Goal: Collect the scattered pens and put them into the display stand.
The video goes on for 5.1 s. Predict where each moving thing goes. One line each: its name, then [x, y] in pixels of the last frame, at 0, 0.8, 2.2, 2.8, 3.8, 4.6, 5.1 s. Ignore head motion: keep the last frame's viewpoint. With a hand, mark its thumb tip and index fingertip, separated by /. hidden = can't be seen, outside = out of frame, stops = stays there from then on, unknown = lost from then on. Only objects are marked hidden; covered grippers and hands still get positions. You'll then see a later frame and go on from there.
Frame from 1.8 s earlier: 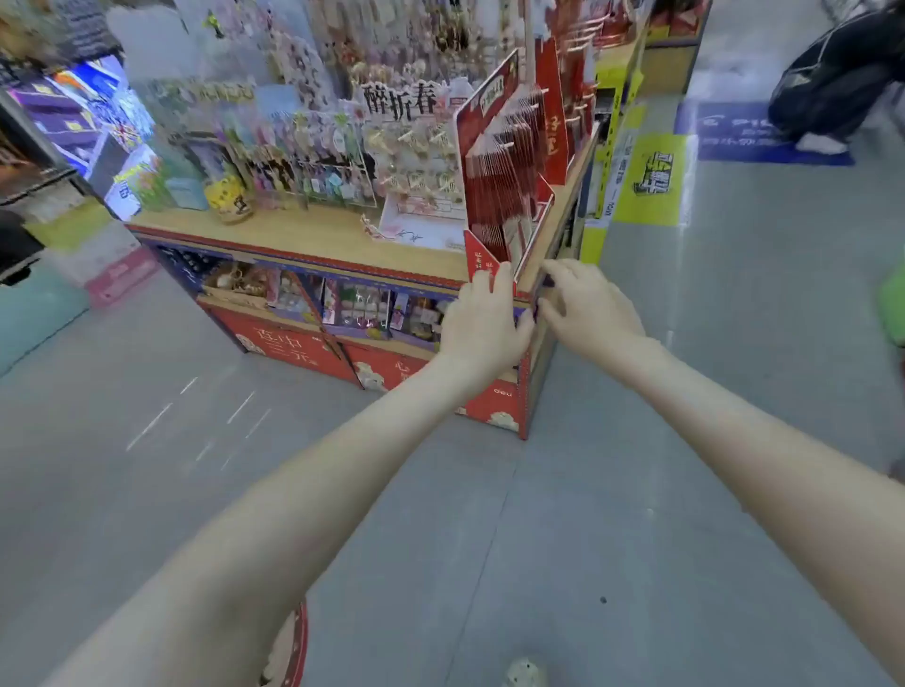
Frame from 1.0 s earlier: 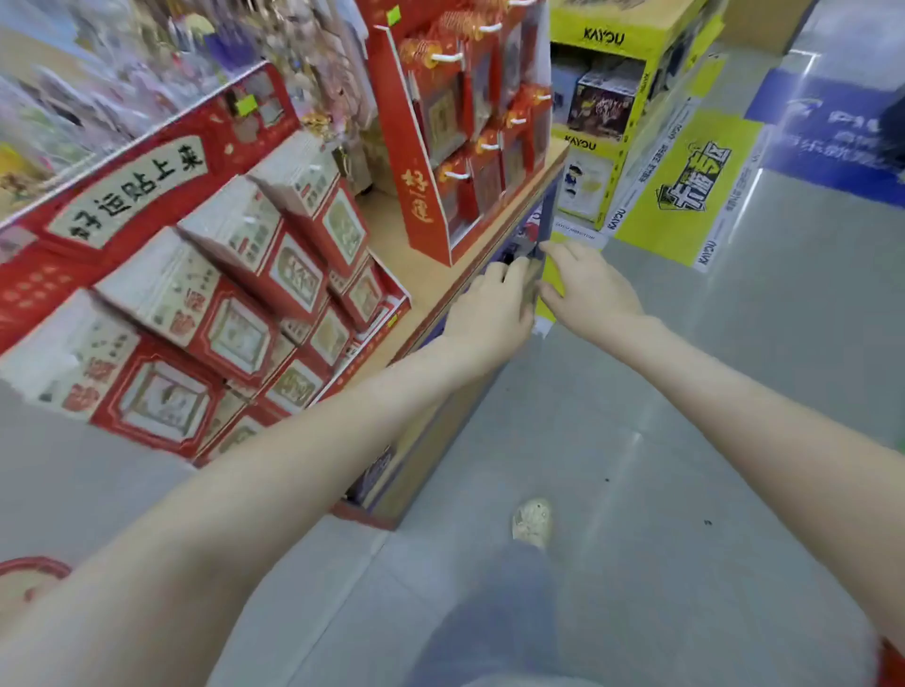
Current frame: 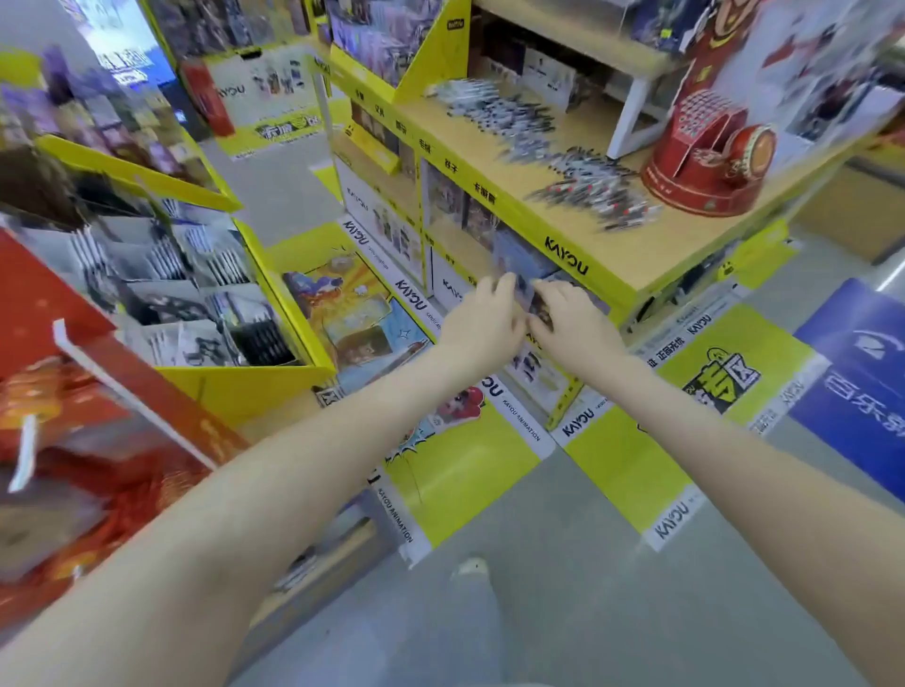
bunch of white pens with orange bands: [611, 203] [611, 203] [623, 198] [619, 191] [614, 192] [627, 197] [684, 134]
left hand: [518, 309]/[508, 271] [573, 168]/[566, 158] [609, 192]/[613, 201] [626, 170]/[631, 189] [580, 193]/[583, 200] [648, 174]/[639, 200] [713, 115]/[688, 141]
right hand: [532, 312]/[534, 281] [632, 197]/[651, 211] [615, 176]/[623, 211] [603, 184]/[609, 189] [598, 184]/[597, 190] [611, 204]/[613, 198] [678, 152]/[684, 135]

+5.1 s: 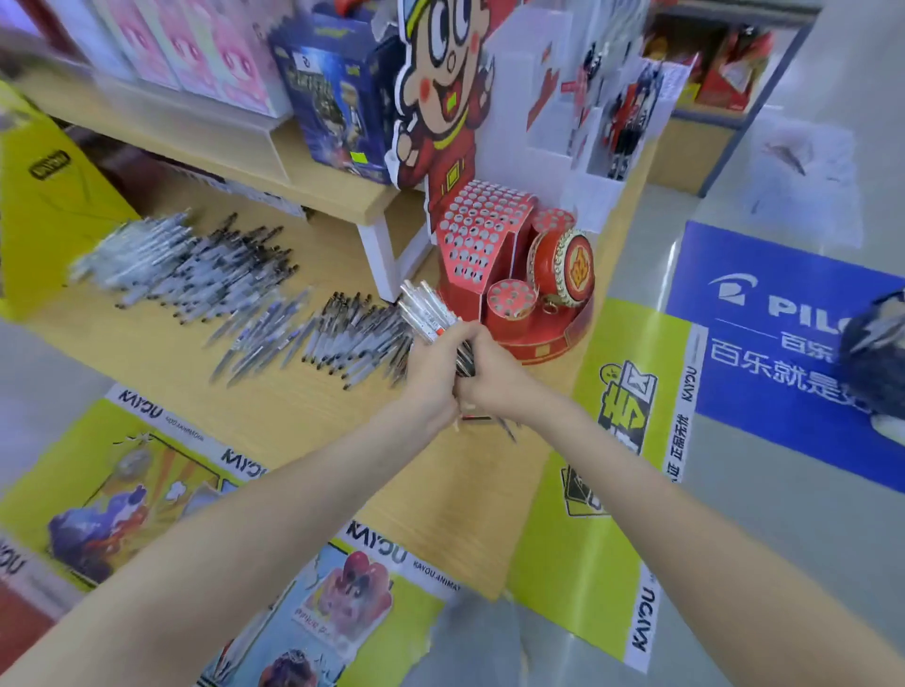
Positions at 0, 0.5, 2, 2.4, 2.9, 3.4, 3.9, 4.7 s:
bunch of white pens with orange bands: [452, 344] [491, 258] [616, 147] [614, 155] [610, 168] [565, 62] [541, 60] [548, 46]
clear white gel pen: hidden hidden hidden hidden [645, 119] outside outside outside
left hand: [480, 318]/[465, 336] [498, 232]/[499, 241] [623, 117]/[629, 126] [625, 116]/[604, 144] [612, 147]/[614, 151] [561, 40]/[577, 39] [550, 40]/[548, 42] [563, 23]/[554, 12]
right hand: [454, 383]/[453, 339] [498, 264]/[493, 227] [614, 134]/[601, 134] [623, 126]/[611, 119] [627, 118]/[626, 117] outside outside/[496, 6] [541, 8]/[548, 13]

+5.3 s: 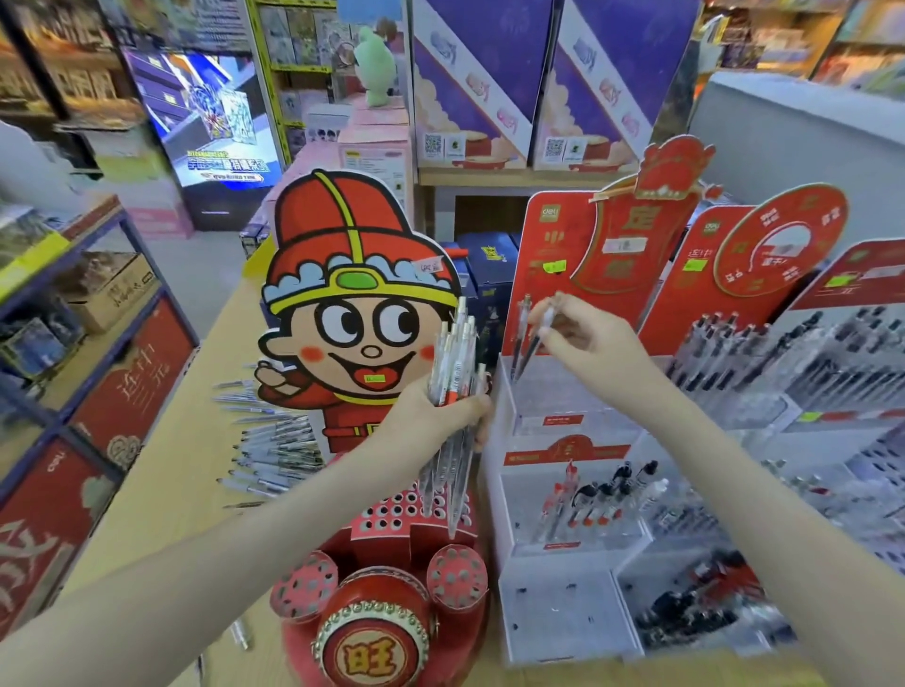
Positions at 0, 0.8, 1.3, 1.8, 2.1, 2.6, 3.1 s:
bunch of white pens with orange bands: [452, 411] [469, 411] [448, 407] [449, 402] [454, 399] [475, 404] [432, 391]
clear white gel pen: hidden hidden [551, 334] [552, 330] [529, 354] hidden hidden
clear white gel pen: hidden hidden hidden hidden hidden [510, 380] [576, 346]
left hand: [487, 401]/[482, 402] [513, 411]/[515, 401] [481, 398]/[483, 397] [482, 396]/[481, 388] [487, 392]/[486, 378] [514, 407]/[514, 391] [472, 385]/[468, 383]
right hand: [542, 327]/[529, 321] [495, 386]/[504, 388] [571, 301]/[575, 300] [575, 288]/[577, 285] [528, 327]/[541, 326] [483, 372]/[510, 366] [585, 326]/[572, 318]

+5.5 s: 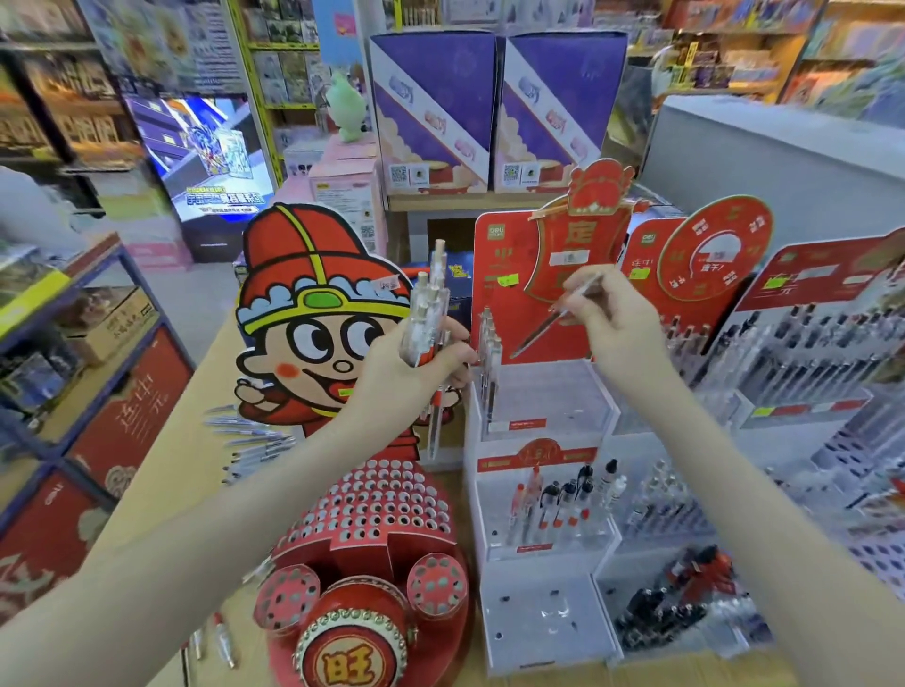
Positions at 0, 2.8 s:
bunch of white pens with orange bands: [428, 337] [437, 373]
left hand: [475, 342]/[477, 347] [465, 372]/[467, 378]

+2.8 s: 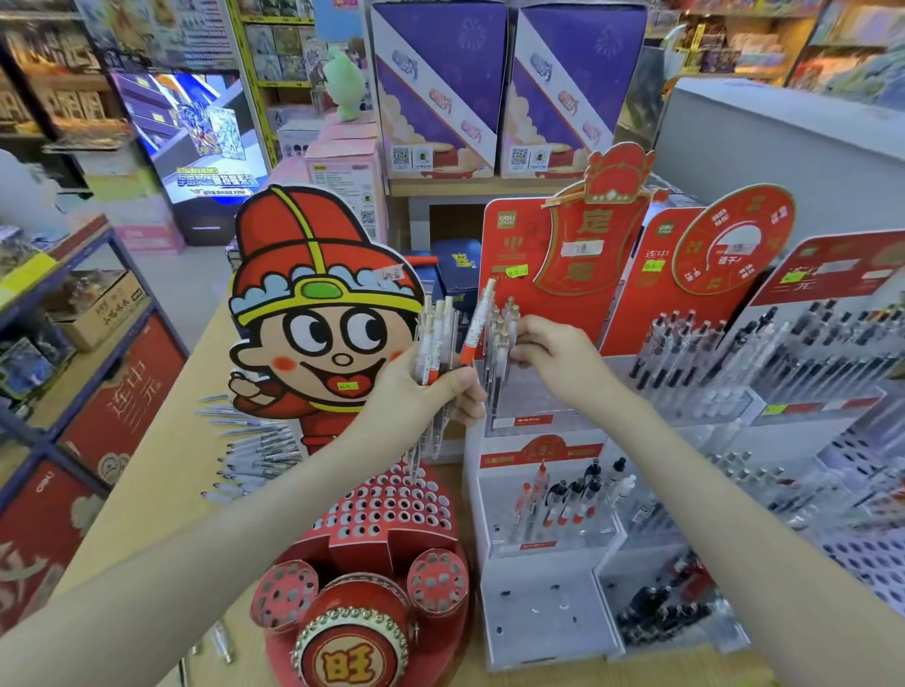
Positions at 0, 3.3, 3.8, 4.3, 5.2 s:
bunch of white pens with orange bands: [441, 368] hidden hidden [475, 350] [461, 351]
clear white gel pen: hidden hidden hidden [589, 323] [527, 334]

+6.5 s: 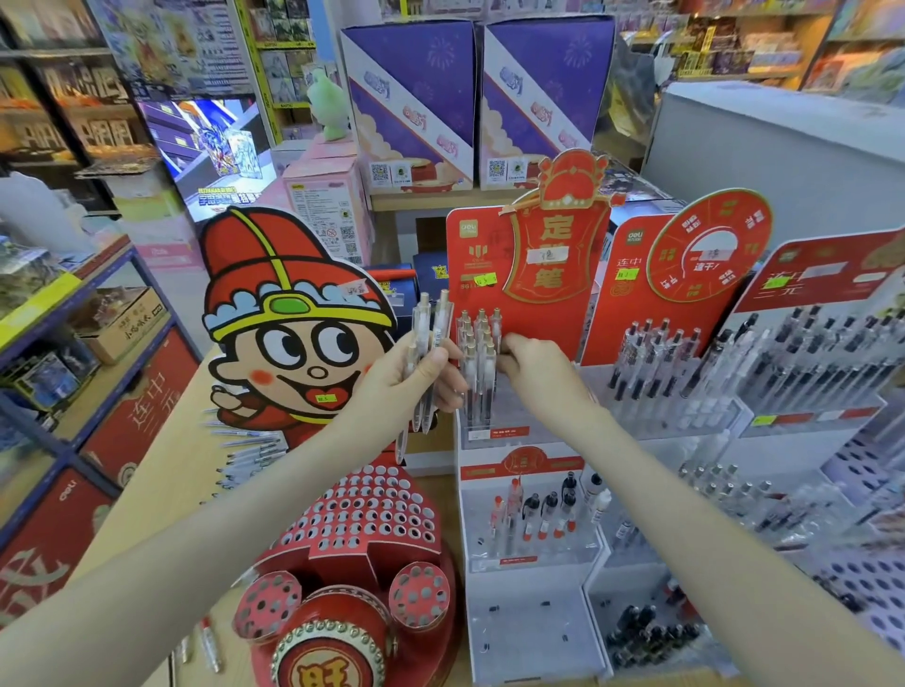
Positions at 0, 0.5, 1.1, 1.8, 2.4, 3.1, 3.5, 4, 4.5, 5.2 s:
bunch of white pens with orange bands: [427, 361] [449, 389] [415, 365] [429, 368] [416, 396] [420, 401] [437, 389] [445, 379] stops
clear white gel pen: hidden [482, 357] [536, 332] [503, 362] hidden hidden hidden hidden hidden hidden
clear white gel pen: hidden hidden hidden hidden [461, 360] [512, 376] [503, 378] stops
left hand: [444, 349]/[458, 352] [487, 384]/[497, 387] [446, 346]/[459, 359] [448, 350]/[448, 364] [462, 368]/[468, 372] [437, 392]/[431, 362] [453, 375]/[461, 361] [458, 366]/[460, 345] [468, 369]/[461, 349] [468, 377]/[461, 362]
right hand: [504, 355]/[506, 367] [468, 353]/[470, 350] [545, 319]/[539, 300] [508, 340]/[505, 327] [483, 334]/[500, 323] [526, 345]/[522, 350] [511, 342]/[506, 343] [513, 355]/[510, 361] [500, 364]/[511, 369] [499, 370]/[505, 356]

